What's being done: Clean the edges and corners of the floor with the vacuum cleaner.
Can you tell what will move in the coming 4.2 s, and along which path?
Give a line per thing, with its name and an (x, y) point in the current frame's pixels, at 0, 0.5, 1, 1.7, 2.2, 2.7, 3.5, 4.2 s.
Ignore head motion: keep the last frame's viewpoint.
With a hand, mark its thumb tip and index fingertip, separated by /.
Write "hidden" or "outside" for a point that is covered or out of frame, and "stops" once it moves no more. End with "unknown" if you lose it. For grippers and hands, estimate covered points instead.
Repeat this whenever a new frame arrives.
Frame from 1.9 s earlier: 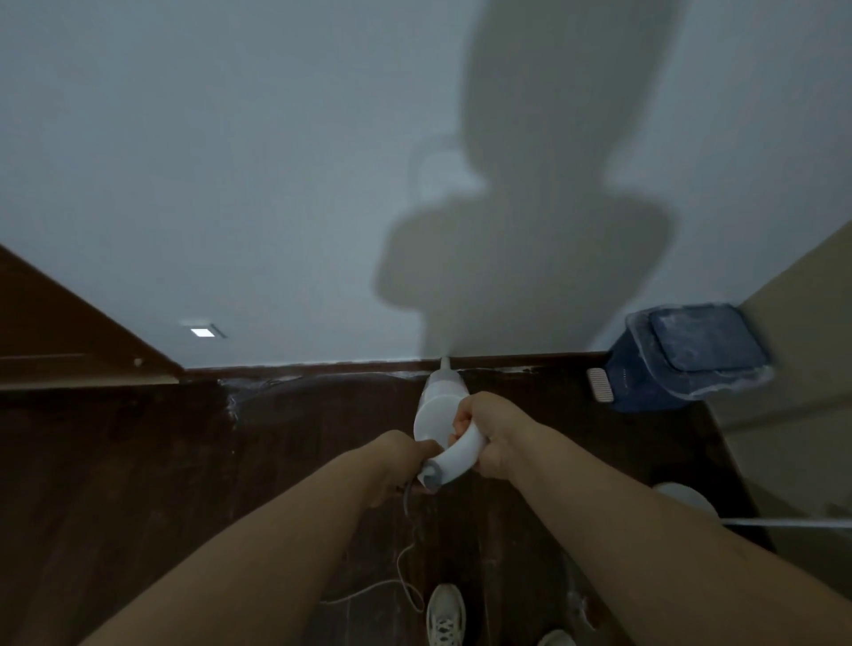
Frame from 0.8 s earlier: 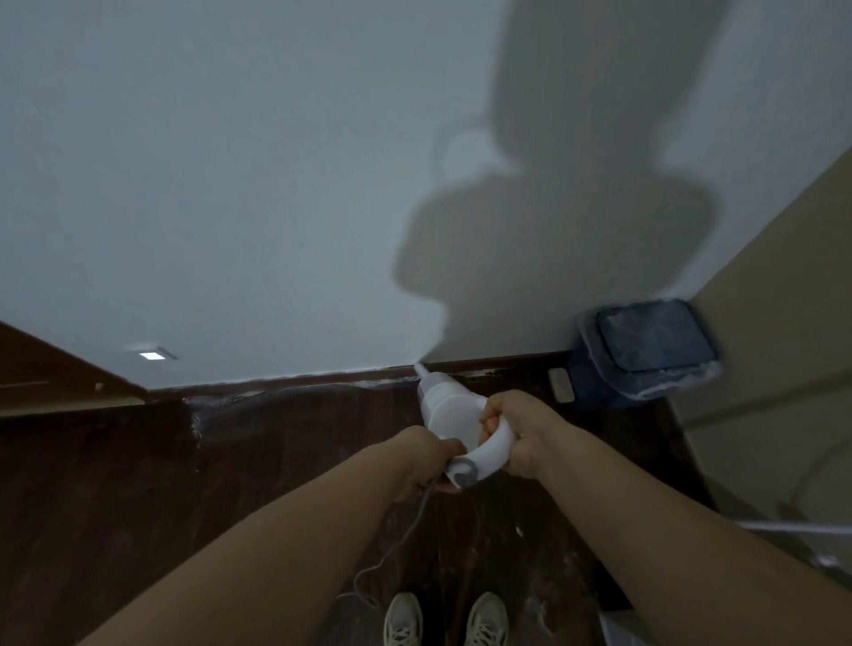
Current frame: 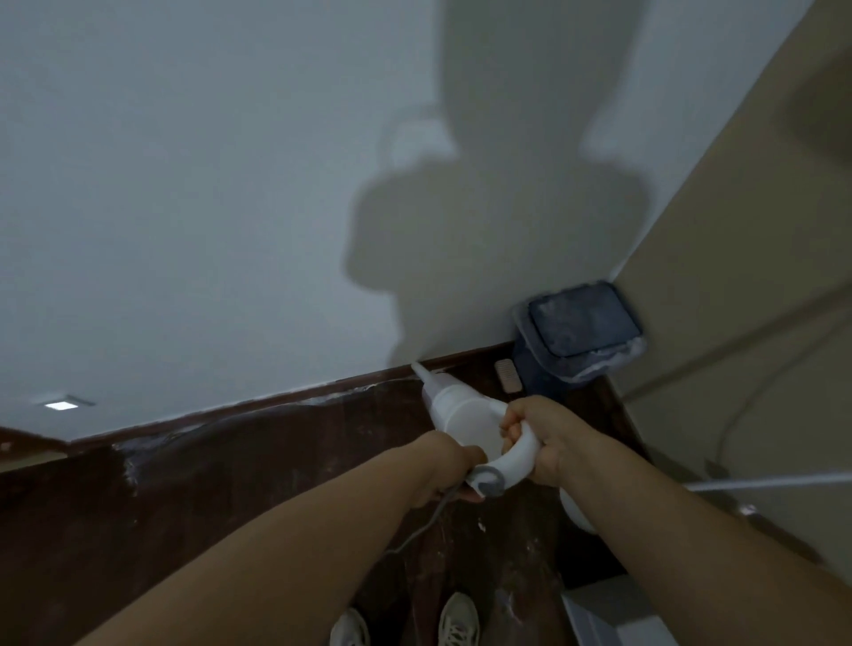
white corded vacuum cleaner: (471, 424) (466, 438) (429, 440) (329, 472) (362, 478) (419, 476) (273, 485) (349, 464)
left hand: (479, 450)/(467, 463) (457, 456)/(443, 466) (421, 463)/(408, 473) (321, 497)/(309, 510) (354, 504)/(341, 518) (412, 500)/(399, 512) (267, 513)/(261, 528) (344, 488)/(336, 501)
right hand: (501, 431)/(495, 422) (481, 455)/(482, 439) (437, 459)/(436, 444) (335, 493)/(340, 473) (369, 500)/(380, 480) (431, 498)/(437, 481) (280, 501)/(295, 487) (368, 474)/(382, 459)

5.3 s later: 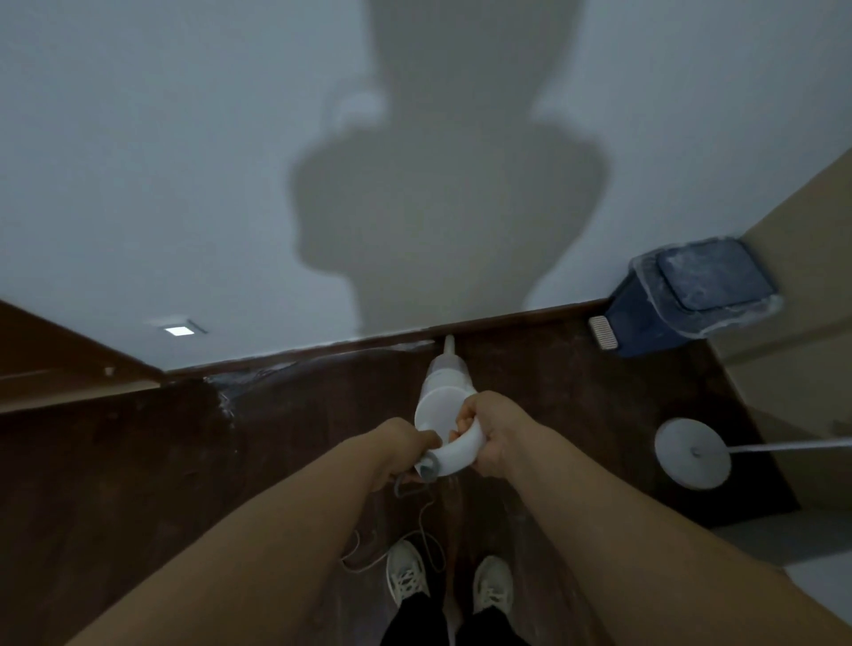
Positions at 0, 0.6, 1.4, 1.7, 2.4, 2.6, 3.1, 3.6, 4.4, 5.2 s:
white corded vacuum cleaner: (445, 408) (466, 425) (344, 429) (254, 443) (178, 462) (140, 466) (37, 476) outside (187, 451) (369, 425)
left hand: (435, 436)/(417, 452) (459, 455)/(443, 475) (331, 455)/(321, 474) (242, 466)/(240, 481) (166, 486)/(165, 505) (128, 492)/(114, 511) (35, 501)/(25, 512) outside (174, 477)/(173, 491) (360, 450)/(347, 463)
right hand: (457, 426)/(457, 411) (476, 443)/(473, 428) (329, 447)/(355, 435) (231, 455)/(255, 443) (148, 481)/(186, 467) (105, 484)/(166, 468) outside/(42, 473) outside/(9, 482) (188, 467)/(233, 431) (377, 439)/(399, 412)

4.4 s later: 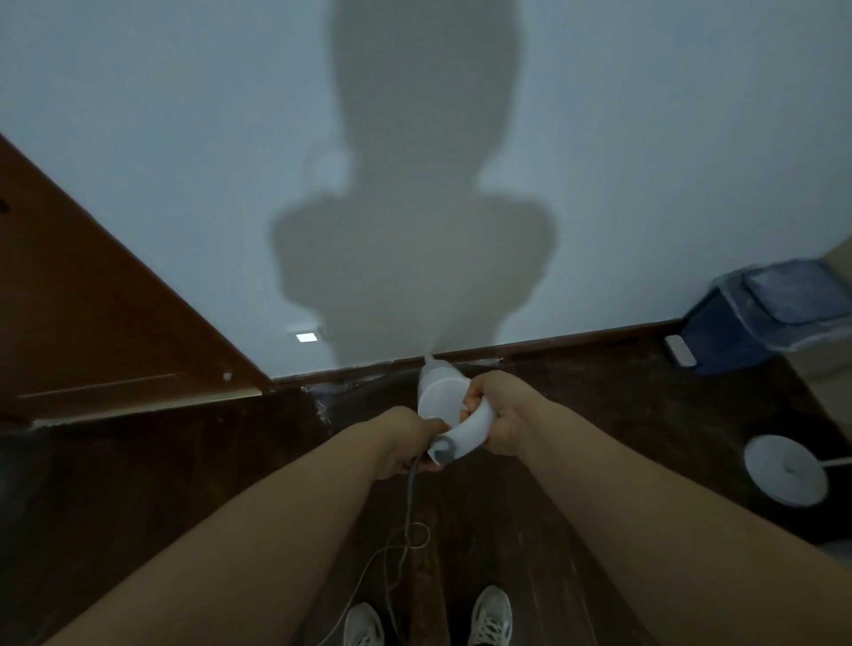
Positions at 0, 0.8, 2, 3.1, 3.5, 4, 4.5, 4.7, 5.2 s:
white corded vacuum cleaner: (447, 404) (588, 388) (538, 408) (392, 422) (394, 425) (498, 418) (547, 412) (528, 413) (414, 433)
left hand: (444, 423)/(433, 437) (587, 407)/(569, 421) (532, 430)/(510, 443) (381, 443)/(369, 458) (385, 444)/(372, 465) (491, 438)/(475, 454) (538, 431)/(521, 446) (521, 432)/(505, 445) (408, 455)/(397, 470)
right hand: (466, 411)/(470, 393) (610, 395)/(603, 382) (550, 423)/(547, 411) (394, 433)/(404, 421) (400, 435)/(406, 425) (507, 428)/(511, 418) (560, 424)/(561, 410) (544, 427)/(546, 409) (426, 445)/(437, 428)

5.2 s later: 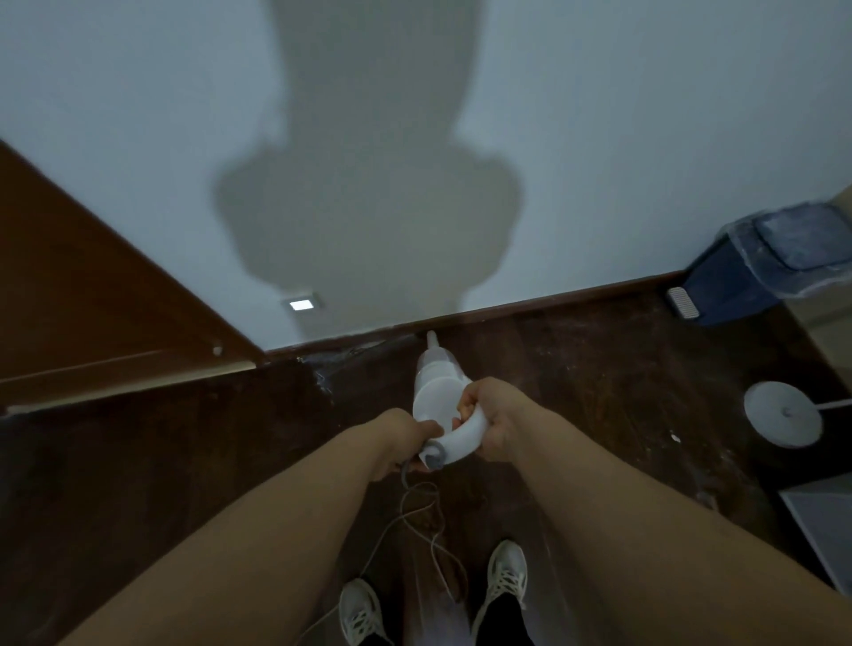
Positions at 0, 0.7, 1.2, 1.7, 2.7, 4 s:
white corded vacuum cleaner: (442, 401) (272, 436) (288, 441) (397, 411) (203, 435) (312, 410)
left hand: (437, 424)/(425, 442) (264, 465)/(258, 479) (281, 466)/(272, 484) (391, 434)/(376, 454) (188, 460)/(188, 473) (304, 434)/(289, 449)
right hand: (459, 414)/(465, 395) (271, 452)/(294, 436) (297, 458)/(314, 434) (407, 421)/(418, 403) (182, 436)/(214, 436) (313, 418)/(332, 401)

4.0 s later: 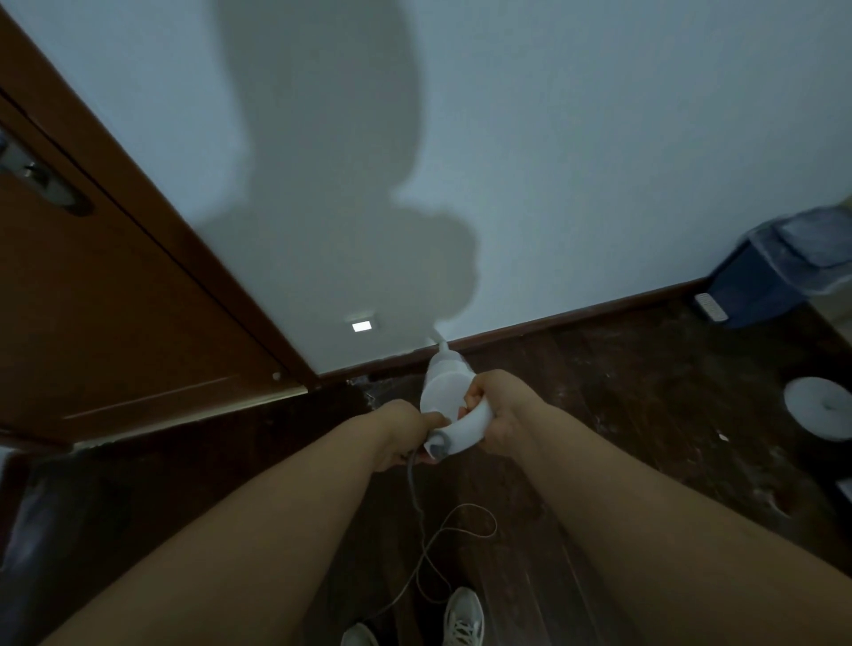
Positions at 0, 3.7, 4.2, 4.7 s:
white corded vacuum cleaner: (450, 396) (168, 465) (113, 481) (81, 492)
right hand: (459, 399)/(461, 389) (159, 466)/(193, 461) (97, 490)/(122, 478) (70, 490)/(107, 490)

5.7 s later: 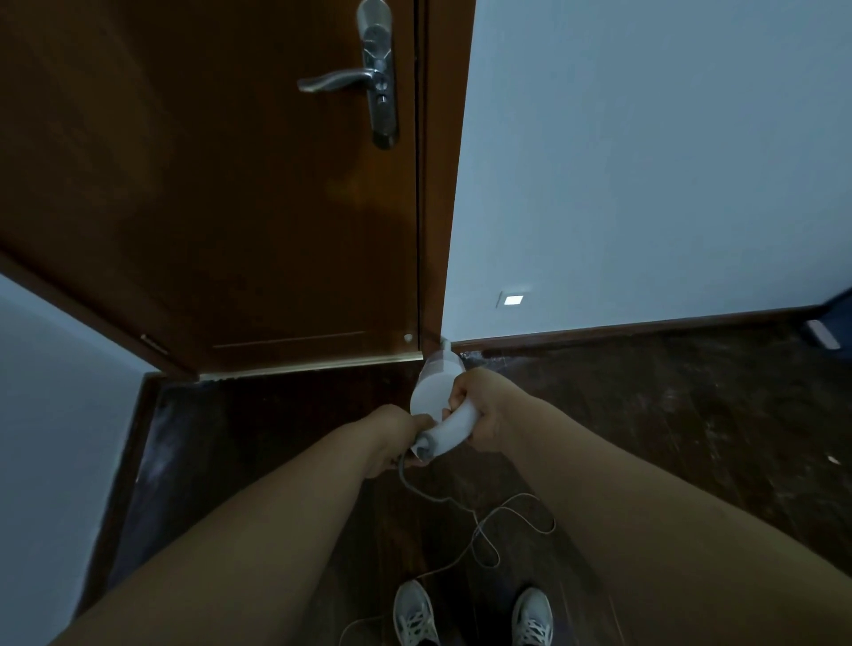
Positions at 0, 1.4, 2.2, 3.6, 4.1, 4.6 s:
white corded vacuum cleaner: (439, 396) (673, 381) (657, 378) (475, 393) (483, 399) (596, 407)
left hand: (433, 417)/(424, 434) (677, 399)/(660, 409) (654, 396)/(632, 408) (469, 415)/(457, 429) (479, 419)/(468, 435) (598, 429)/(579, 442)
right hand: (455, 393)/(448, 391) (697, 387)/(678, 379) (679, 386)/(661, 383) (493, 401)/(491, 393) (502, 411)/(497, 395) (613, 418)/(601, 409)

